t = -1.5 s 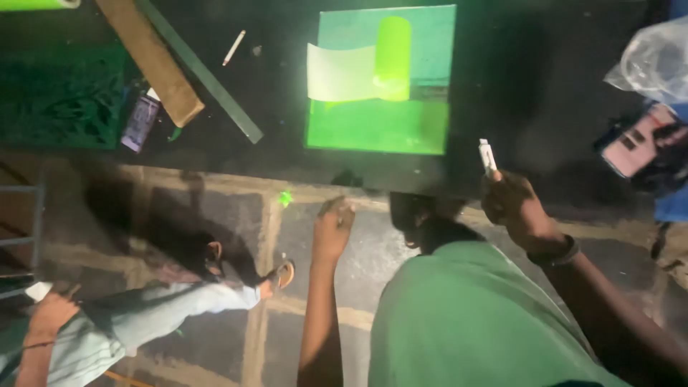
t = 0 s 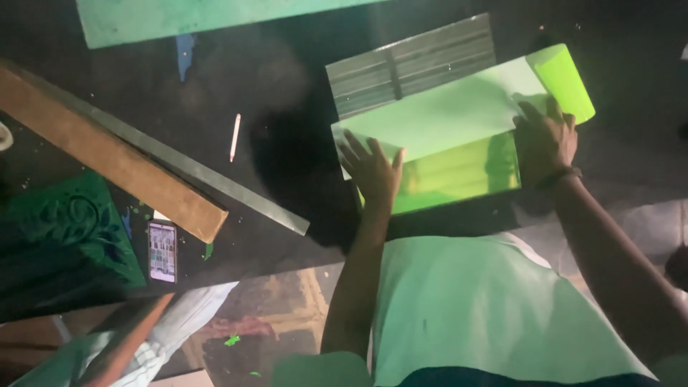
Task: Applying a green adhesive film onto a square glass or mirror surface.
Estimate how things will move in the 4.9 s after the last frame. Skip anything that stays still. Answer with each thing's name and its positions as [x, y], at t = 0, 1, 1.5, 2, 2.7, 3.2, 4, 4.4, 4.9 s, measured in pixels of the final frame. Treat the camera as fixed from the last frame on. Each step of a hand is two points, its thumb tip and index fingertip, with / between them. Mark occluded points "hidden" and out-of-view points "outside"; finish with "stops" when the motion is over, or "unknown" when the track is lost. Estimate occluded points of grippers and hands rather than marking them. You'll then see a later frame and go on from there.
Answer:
white utility knife: hidden [570, 89] [582, 99] [582, 80] [591, 66] [591, 50] [568, 55] [564, 54] [573, 62]
green adhesive film roll: [563, 83] [583, 69] [588, 62] stops
left hand: [401, 150]/[367, 138] [405, 151]/[371, 123] [406, 153]/[373, 123] [407, 138]/[432, 110] [471, 86]/[506, 76] [466, 108]/[507, 83] [493, 90]/[492, 80] [473, 105]/[505, 81] [473, 108]/[504, 80]
right hand: [517, 127]/[519, 104] [538, 107]/[540, 80] [515, 111]/[516, 110] [530, 97]/[525, 81] [521, 104]/[522, 81] [519, 102]/[522, 76] [516, 112]/[514, 85] [515, 110]/[514, 88] [516, 119]/[515, 98]

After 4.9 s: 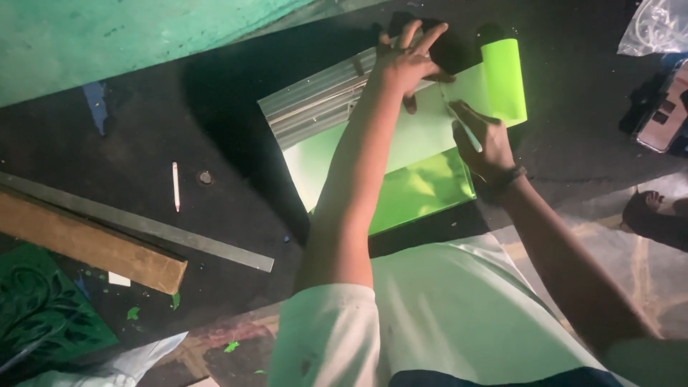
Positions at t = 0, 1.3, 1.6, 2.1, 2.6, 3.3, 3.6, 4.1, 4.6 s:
white utility knife: [466, 128] [540, 173] [524, 73] [590, 133] [536, 164] stops
green adhesive film roll: [503, 81] [503, 81] [477, 73] [507, 110] stops
green adhesive film strip: hidden [393, 147] [389, 166] [377, 171] [372, 160] [316, 257] [382, 298] [464, 319] [502, 359]
left hand: [419, 110]/[445, 76] [409, 115]/[451, 60] [385, 98]/[406, 62] [347, 210]/[308, 188] [324, 222]/[314, 217] [349, 303]/[344, 286] outside outside outside
right hand: [457, 126]/[453, 104] [508, 174]/[520, 151] [497, 73]/[501, 58] [538, 154]/[580, 113] [500, 173]/[498, 167] [390, 264]/[381, 252] [438, 266]/[440, 245] outside/[467, 362] outside

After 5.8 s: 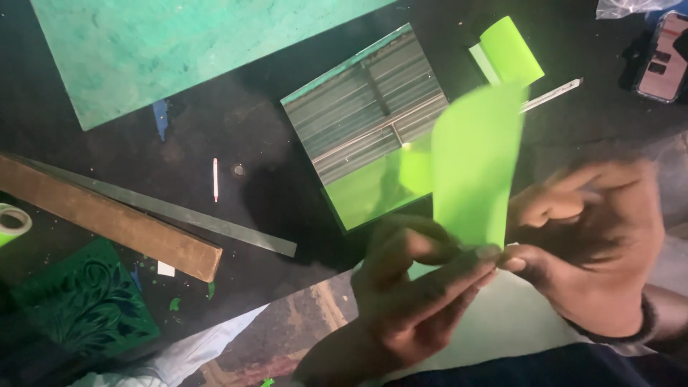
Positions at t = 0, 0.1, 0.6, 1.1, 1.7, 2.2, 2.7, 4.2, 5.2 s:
green adhesive film strip: [476, 167] [453, 169] [464, 212] [459, 216] [464, 224] [461, 223] [464, 218] [498, 182] [504, 180]
left hand: [490, 270]/[494, 253] [500, 270]/[494, 254] [517, 299]/[510, 284] [512, 298]/[516, 281] [517, 297]/[511, 272] [506, 283]/[511, 271] [510, 284]/[517, 266] [479, 266]/[481, 246] [470, 259]/[465, 236]
right hand: [509, 247]/[550, 199] [510, 257]/[526, 229] [534, 291]/[533, 282] [527, 287]/[525, 277] [528, 288]/[524, 276] [531, 287]/[525, 274] [533, 281]/[526, 269] [510, 260]/[507, 256] [493, 244]/[490, 235]

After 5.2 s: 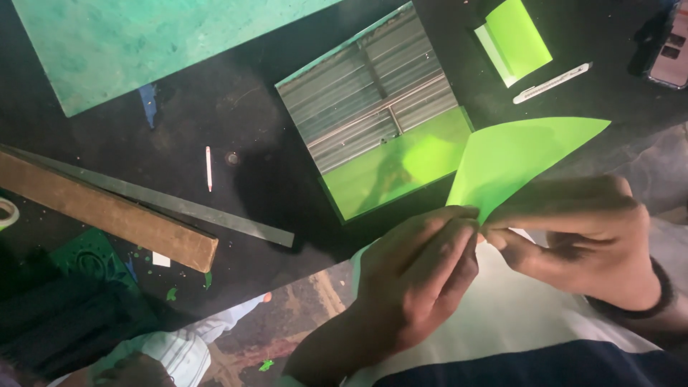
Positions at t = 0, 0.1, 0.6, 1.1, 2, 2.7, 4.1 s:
green adhesive film strip: [511, 161] [507, 157] [500, 165] [499, 165] [505, 135] [302, 197] [190, 199]
white backing paper: hidden hidden hidden hidden hidden [350, 186] [644, 227]
left hand: [474, 245]/[470, 220] [476, 245]/[473, 224] [499, 267]/[491, 247] [500, 272]/[502, 243] [457, 220]/[452, 207] [281, 228]/[283, 223] [225, 242]/[226, 244]
right hand: [497, 228]/[494, 219] [501, 232]/[501, 219] [513, 250]/[515, 232] [523, 252]/[519, 234] [469, 217]/[474, 208] [387, 182]/[383, 175] [594, 163]/[585, 147]

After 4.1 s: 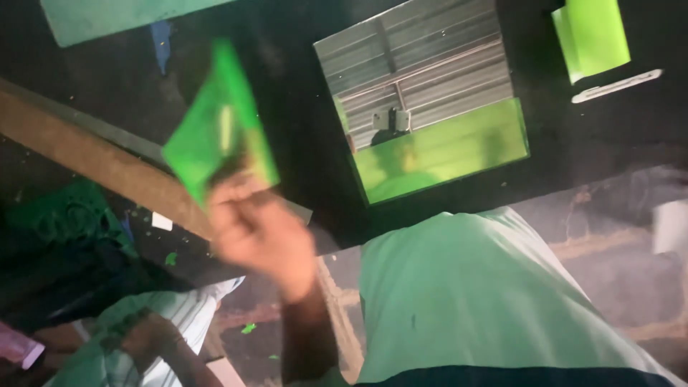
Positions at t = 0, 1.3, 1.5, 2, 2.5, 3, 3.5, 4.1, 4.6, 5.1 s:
green adhesive film strip: [220, 129] [375, 110] [405, 109] [428, 105] [426, 103] [424, 100] stops
left hand: [253, 184]/[254, 185] [302, 162]/[320, 140] [307, 156]/[303, 148] [346, 145]/[333, 131] [348, 144]/[343, 143] [345, 141]/[342, 141] [348, 139]/[342, 139] [346, 141]/[341, 141] [344, 142]/[340, 143] [343, 137]/[338, 140]
right hand: [637, 158]/[628, 142] [427, 122]/[418, 127] [504, 89]/[509, 100] [524, 79]/[525, 78] [521, 79]/[519, 69] [526, 80]/[521, 73] [520, 77]/[514, 71] [517, 75]/[513, 69] [513, 77]/[513, 72] [510, 79]/[515, 74]

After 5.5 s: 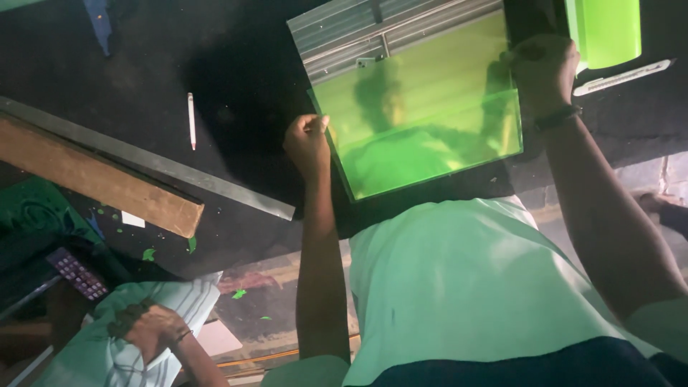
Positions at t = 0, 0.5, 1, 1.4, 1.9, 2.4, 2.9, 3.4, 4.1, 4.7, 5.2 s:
green adhesive film strip: [412, 75] [410, 75] [410, 72] [410, 70] [416, 75] [415, 77] [417, 72] [418, 76] [422, 81] [425, 91] [431, 96]
left hand: [324, 114]/[320, 120] [322, 116]/[318, 120] [323, 114]/[315, 114] [321, 114]/[310, 115] [323, 116]/[321, 120] [320, 120]/[320, 123] [313, 116]/[312, 120] [330, 110]/[320, 118] [329, 119]/[324, 123] [330, 137]/[323, 138] [332, 147]/[327, 151]
right hand: [513, 59]/[517, 52] [514, 59]/[513, 50] [512, 57]/[517, 53] [514, 53]/[515, 49] [516, 55]/[516, 53] [514, 59]/[514, 52] [514, 58]/[513, 54] [518, 66]/[514, 59] [525, 62]/[519, 55] [524, 65]/[519, 69] [536, 72]/[534, 76]

